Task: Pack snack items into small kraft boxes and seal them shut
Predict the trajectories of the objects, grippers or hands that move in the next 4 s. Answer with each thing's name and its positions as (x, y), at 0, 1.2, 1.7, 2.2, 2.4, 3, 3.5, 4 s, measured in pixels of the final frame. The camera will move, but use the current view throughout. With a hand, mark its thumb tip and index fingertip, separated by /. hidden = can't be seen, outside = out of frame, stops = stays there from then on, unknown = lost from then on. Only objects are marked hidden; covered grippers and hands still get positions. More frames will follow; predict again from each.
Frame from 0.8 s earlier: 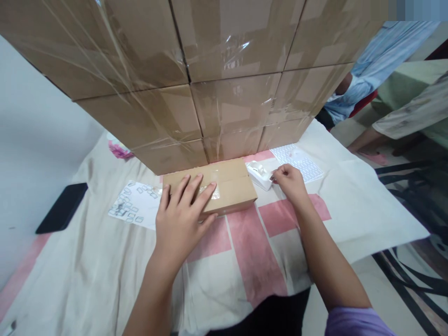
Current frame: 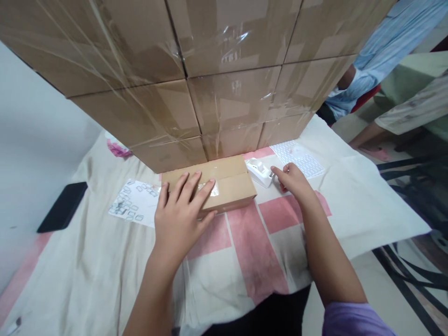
right hand: (272, 168)/(285, 172) (272, 165)/(269, 171) (275, 165)/(271, 170) (275, 164)/(270, 171) (274, 163)/(268, 172) (275, 167)/(281, 176) (272, 172)/(282, 177) (270, 177)/(289, 179)

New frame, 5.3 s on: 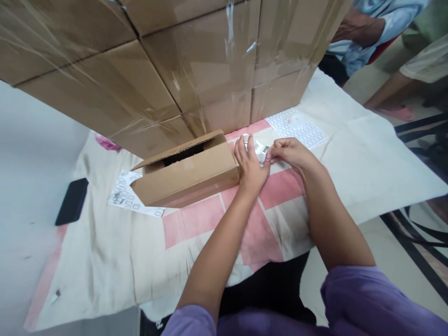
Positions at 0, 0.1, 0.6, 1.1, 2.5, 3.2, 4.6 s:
strip of clear tape: hidden hidden hidden (238, 181) (84, 182) hidden hidden
left hand: (270, 154)/(253, 136) (270, 153)/(253, 136) (268, 156)/(254, 138) (218, 188)/(229, 183) (52, 157)/(63, 166) (167, 163)/(165, 167) (167, 166)/(164, 169)
right hand: (263, 154)/(283, 154) (263, 154)/(283, 154) (264, 155)/(284, 155) (249, 166)/(251, 176) (173, 155)/(174, 145) (182, 191)/(173, 146) (196, 181)/(185, 144)

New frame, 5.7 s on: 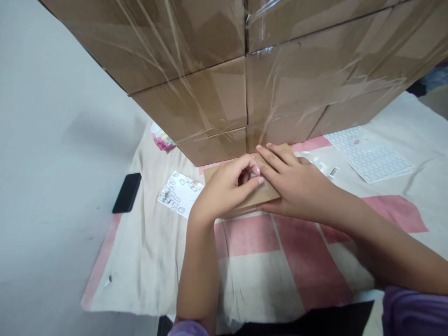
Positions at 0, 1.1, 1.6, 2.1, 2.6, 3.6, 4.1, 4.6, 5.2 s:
small kraft box: (251, 183) (252, 183) (253, 183) (257, 186) (273, 226) stops
strip of clear tape: hidden (260, 180) (258, 177) (257, 183) (271, 223) stops
small white label sticker: hidden hidden hidden hidden hidden hidden (196, 191) (194, 190) (227, 190)
left hand: (261, 180)/(257, 179) (251, 163)/(245, 163) (244, 161)/(246, 160) (252, 165)/(246, 168) (207, 194)/(205, 175) (197, 193)/(195, 191) (195, 194)/(196, 192) (193, 193)/(192, 193) (232, 188)/(211, 167)
right hand: (257, 198)/(251, 159) (256, 202)/(248, 153) (269, 222)/(250, 196) (324, 141)/(316, 146) (301, 171)/(297, 176) (314, 168)/(304, 176) (311, 168)/(304, 176) (307, 169)/(304, 179) (327, 161)/(321, 172)

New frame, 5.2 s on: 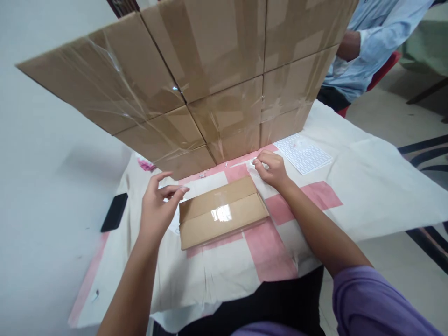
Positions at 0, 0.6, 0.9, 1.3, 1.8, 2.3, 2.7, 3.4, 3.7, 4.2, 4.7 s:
small kraft box: (222, 214) (222, 214) (222, 214) (222, 214) (225, 211) (225, 211) (226, 213) (225, 213) (224, 213) (225, 213) (221, 224)
small white label sticker: (186, 189) (237, 175) (240, 175) (244, 167) (268, 189) (257, 200) (258, 203) (260, 202) (259, 202) (255, 204) hidden
left hand: (187, 187)/(173, 175) (236, 177)/(232, 163) (237, 180)/(235, 160) (233, 179)/(227, 154) (238, 187)/(237, 168) (236, 191)/(238, 182) (236, 195)/(240, 184) (236, 193)/(238, 184) (236, 192)/(237, 184) (236, 192)/(238, 184) (242, 202)/(246, 193)
right hand: (255, 161)/(256, 169) (245, 174)/(241, 168) (243, 174)/(238, 172) (247, 166)/(245, 168) (265, 187)/(266, 191) (259, 199)/(258, 177) (258, 199)/(255, 182) (265, 208)/(271, 221) (266, 205)/(278, 224) (261, 202)/(261, 214) (263, 229)/(254, 187)

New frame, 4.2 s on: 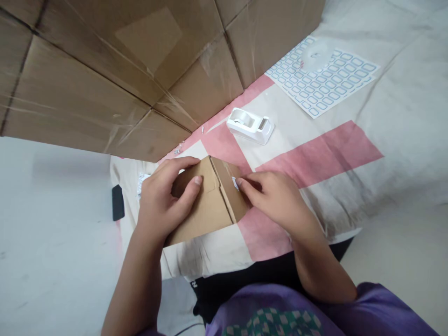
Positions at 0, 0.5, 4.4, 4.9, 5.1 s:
small kraft box: (200, 199) (193, 215) hidden hidden hidden
small kraft box: hidden hidden (84, 135) outside outside
pink and white soft packet: (102, 158) (102, 158) hidden (68, 199) (107, 243)
left hand: (196, 177)/(198, 164) (201, 194)/(209, 178) unknown
right hand: (241, 179)/(247, 193) (248, 212)/(225, 162) (92, 157)/(100, 147) (41, 202)/(55, 200) (47, 261)/(67, 252)

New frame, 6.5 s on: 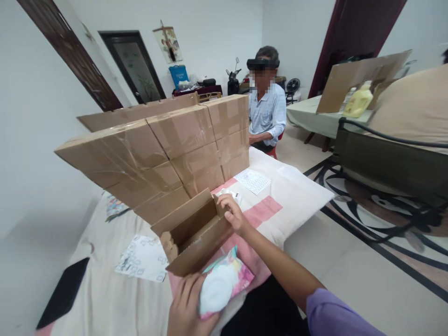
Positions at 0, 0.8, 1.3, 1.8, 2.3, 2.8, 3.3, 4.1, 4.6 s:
pink and white soft packet: (224, 285) (205, 214) (206, 221) (196, 232) hidden hidden hidden hidden hidden
left hand: (210, 301)/(208, 276) (198, 230)/(195, 206) (200, 237)/(203, 226) (166, 229)/(176, 220) (199, 254)/(195, 229) stops
right hand: (225, 213)/(222, 209) (224, 208)/(219, 202) (222, 209)/(215, 204) (218, 219)/(213, 219) (219, 213)/(218, 200) (229, 184)/(233, 192) (230, 188)/(232, 191) (232, 187)/(240, 191) (234, 191)/(242, 192)

